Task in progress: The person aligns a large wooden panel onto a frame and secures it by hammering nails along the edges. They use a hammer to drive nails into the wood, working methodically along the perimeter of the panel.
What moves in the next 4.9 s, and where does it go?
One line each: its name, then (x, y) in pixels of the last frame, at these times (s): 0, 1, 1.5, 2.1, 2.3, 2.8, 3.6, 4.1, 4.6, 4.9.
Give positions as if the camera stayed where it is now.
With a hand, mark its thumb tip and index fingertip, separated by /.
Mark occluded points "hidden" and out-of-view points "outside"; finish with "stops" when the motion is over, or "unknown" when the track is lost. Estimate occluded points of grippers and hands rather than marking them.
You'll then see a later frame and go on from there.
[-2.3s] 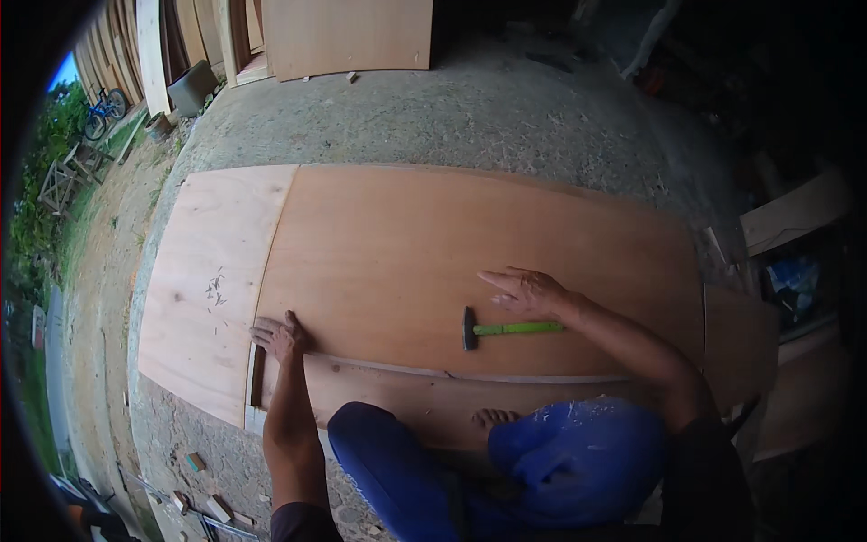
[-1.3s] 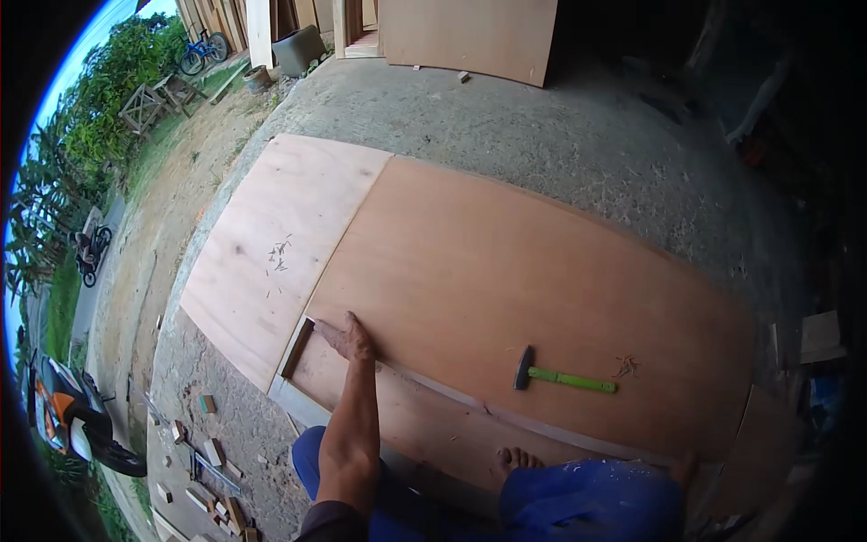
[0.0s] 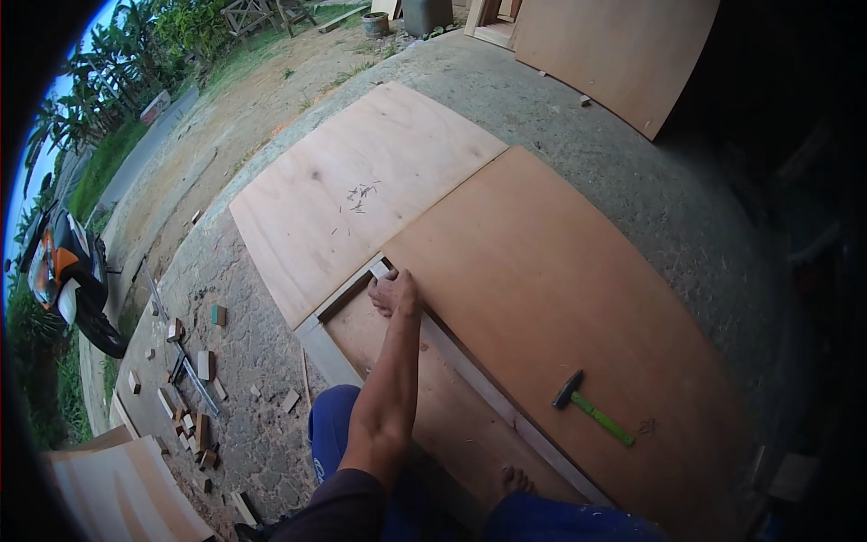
large brown plywood panel: (576, 325) (561, 321) (566, 321) (575, 317) (576, 317) (562, 320) (557, 316) (584, 315) stops
left hand: (404, 273)/(397, 273) (401, 281)/(377, 269) (403, 279)/(379, 268) (396, 283)/(374, 271) (396, 283)/(375, 270) (402, 282)/(378, 270) (404, 282)/(376, 272) (403, 275)/(376, 264) stops

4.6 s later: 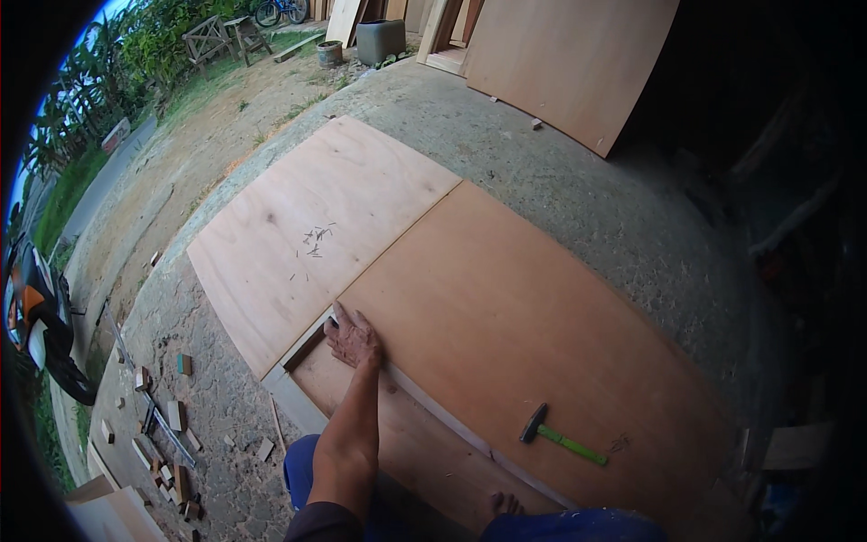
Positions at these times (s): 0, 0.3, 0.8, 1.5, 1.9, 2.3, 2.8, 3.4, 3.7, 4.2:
large brown plywood panel: (545, 341) (543, 337) (514, 329) (506, 333) (500, 333) (498, 336) (509, 342) (524, 342) (515, 335) (499, 331)
left hand: (356, 313)/(332, 304) (355, 316)/(329, 309) (356, 327)/(331, 319) (358, 329)/(335, 321) (357, 329)/(338, 328) (353, 330)/(337, 328) (354, 326)/(339, 325) (358, 324)/(343, 322) (353, 327)/(337, 325) (350, 332)/(337, 327)
right hand: (595, 488)/(606, 483) (637, 495)/(645, 495) (482, 232)/(482, 212) (462, 196)/(470, 182) (467, 196)/(475, 183) (462, 197)/(471, 183) (562, 249)/(575, 236) (624, 299)/(628, 303) (560, 258)/(564, 244) (468, 197)/(474, 185)

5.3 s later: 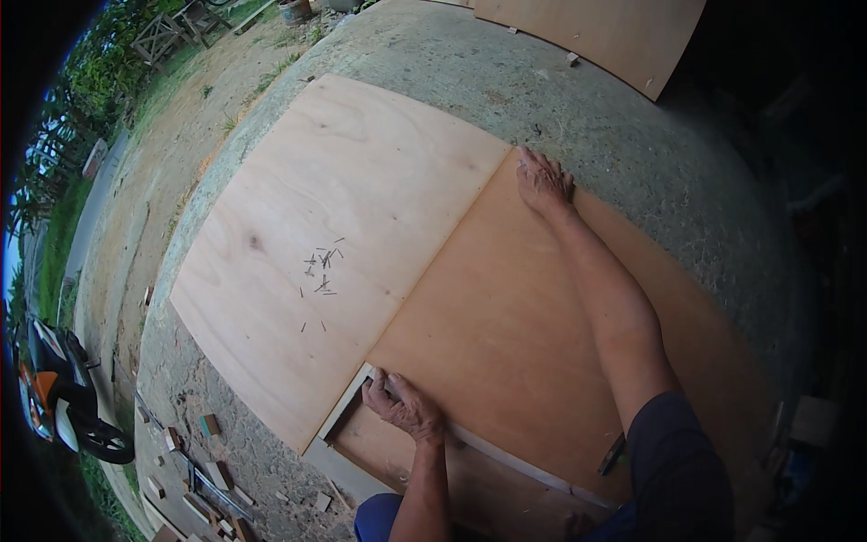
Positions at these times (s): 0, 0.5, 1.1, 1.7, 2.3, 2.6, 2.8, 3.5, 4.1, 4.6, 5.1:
large brown plywood panel: (562, 332) (562, 335) (560, 336) (596, 346) (618, 366) (614, 357) (590, 341) stops
green-handled hammer: (615, 455) (615, 455) (615, 455) (615, 455) (615, 455) (615, 455) (615, 455) (615, 455) (625, 445) (482, 383) (417, 359)
small metal nail: hidden hidden hidden hidden hidden hidden (669, 428) (560, 409) (358, 334) (369, 341) (376, 344)
left hand: (393, 378)/(379, 370) (391, 379)/(376, 371) (397, 377)/(376, 373) (381, 357)/(357, 353) (371, 343)/(339, 346) (370, 345)/(340, 350) (406, 377)/(382, 376) (549, 418)/(554, 407) (360, 336)/(349, 331) (368, 343)/(356, 338) (376, 344)/(362, 339)
right hand: (520, 165)/(524, 147) (519, 163)/(521, 147) (516, 167)/(522, 147) (601, 371)/(597, 365) (674, 449)/(676, 443) (676, 432)/(680, 427) (663, 430)/(663, 428) (597, 433)/(593, 417) (643, 456)/(643, 446) (505, 420)/(500, 391) (445, 394)/(442, 366)

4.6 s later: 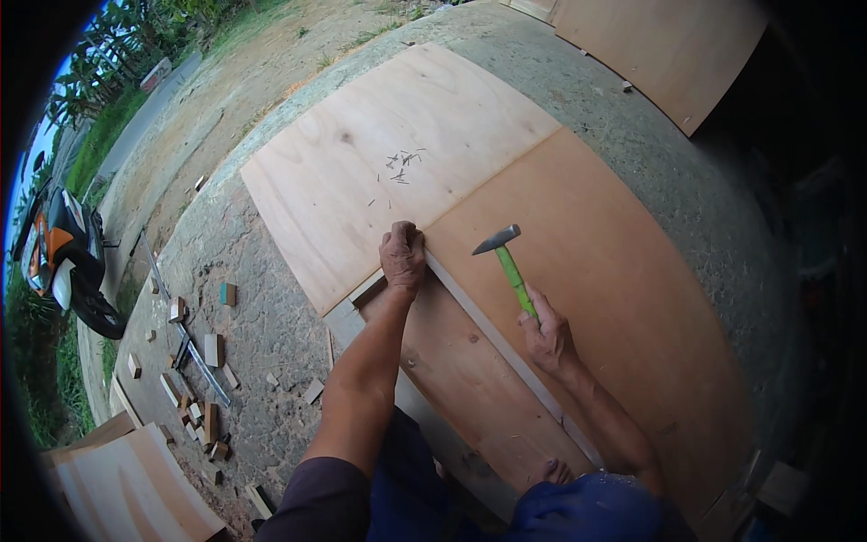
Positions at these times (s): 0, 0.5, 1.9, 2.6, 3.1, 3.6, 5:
green-handled hammer: (512, 271) (461, 248) (443, 245) (431, 243) (450, 240) (505, 266) (588, 151)
left hand: (419, 237)/(411, 229) (425, 238)/(416, 229) (438, 251)/(396, 247) (441, 252)/(398, 249) (441, 254)/(402, 249) (385, 223)/(377, 219) (466, 170)/(468, 167)
right hand: (524, 310)/(524, 285) (475, 284)/(479, 260) (480, 290)/(469, 252) (471, 279)/(453, 245) (484, 282)/(462, 250) (511, 292)/(513, 269) (595, 188)/(597, 162)

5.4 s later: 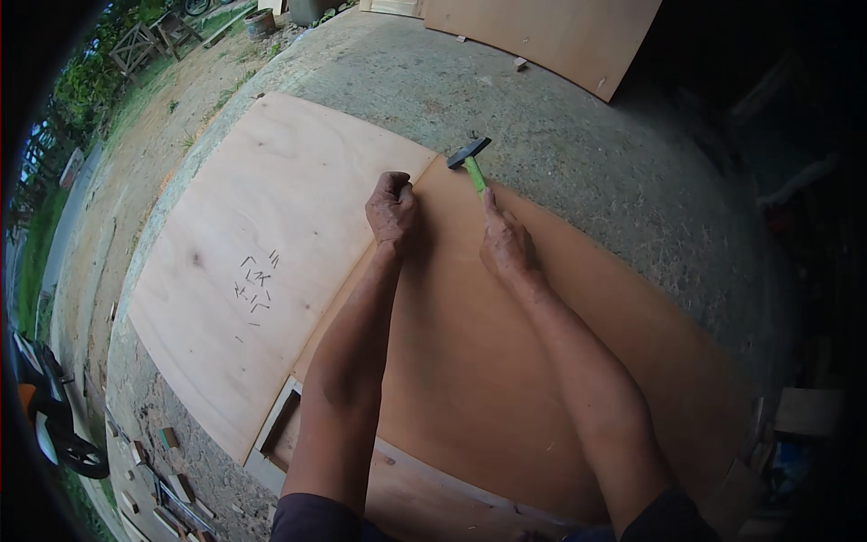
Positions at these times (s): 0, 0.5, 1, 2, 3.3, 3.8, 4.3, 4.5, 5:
green-handled hammer: (475, 173) (476, 178) (463, 150) (453, 153) (472, 172) (476, 171) (469, 185) (436, 196) (425, 198)
small metal nail: (409, 187) (438, 164) (439, 163) hidden hidden hidden hidden hidden hidden
small metal nail: hidden hidden hidden hidden hidden (390, 216) (405, 200) (406, 198) hidden
left hand: (411, 183)/(409, 176) (438, 161)/(432, 158) (440, 163)/(433, 158) (407, 164)/(408, 147) (276, 258)/(270, 250) (385, 220)/(385, 213) (400, 201)/(391, 187) (403, 205)/(394, 190) (390, 206)/(378, 181)
right hand: (498, 233)/(496, 192) (492, 224)/(494, 189) (492, 209)/(487, 174) (484, 214)/(480, 166) (489, 220)/(491, 182) (493, 224)/(496, 184) (484, 232)/(486, 193) (472, 252)/(463, 209) (464, 249)/(453, 206)

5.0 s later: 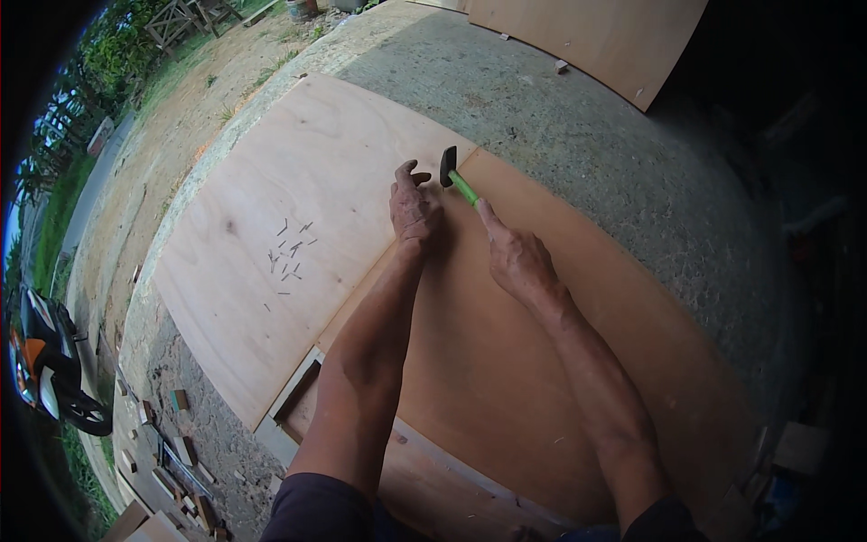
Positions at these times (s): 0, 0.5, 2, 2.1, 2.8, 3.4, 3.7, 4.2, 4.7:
green-handled hammer: (463, 187) (469, 158) (474, 193) (473, 192) (477, 191) (474, 189) (456, 223) (427, 229) (415, 228)
left hand: (427, 192)/(418, 167) (414, 196)/(410, 171) (268, 240)/(267, 238) (268, 243)/(267, 241) (277, 255)/(272, 251) (406, 236)/(403, 231) (408, 236)/(405, 231) (406, 235)/(403, 229) (384, 242)/(383, 222)
right hand: (497, 239)/(490, 197) (493, 231)/(501, 182) (496, 249)/(492, 207) (497, 247)/(493, 206) (500, 244)/(495, 204) (496, 249)/(496, 207) (481, 282)/(480, 238) (461, 297)/(453, 250) (446, 294)/(446, 252)

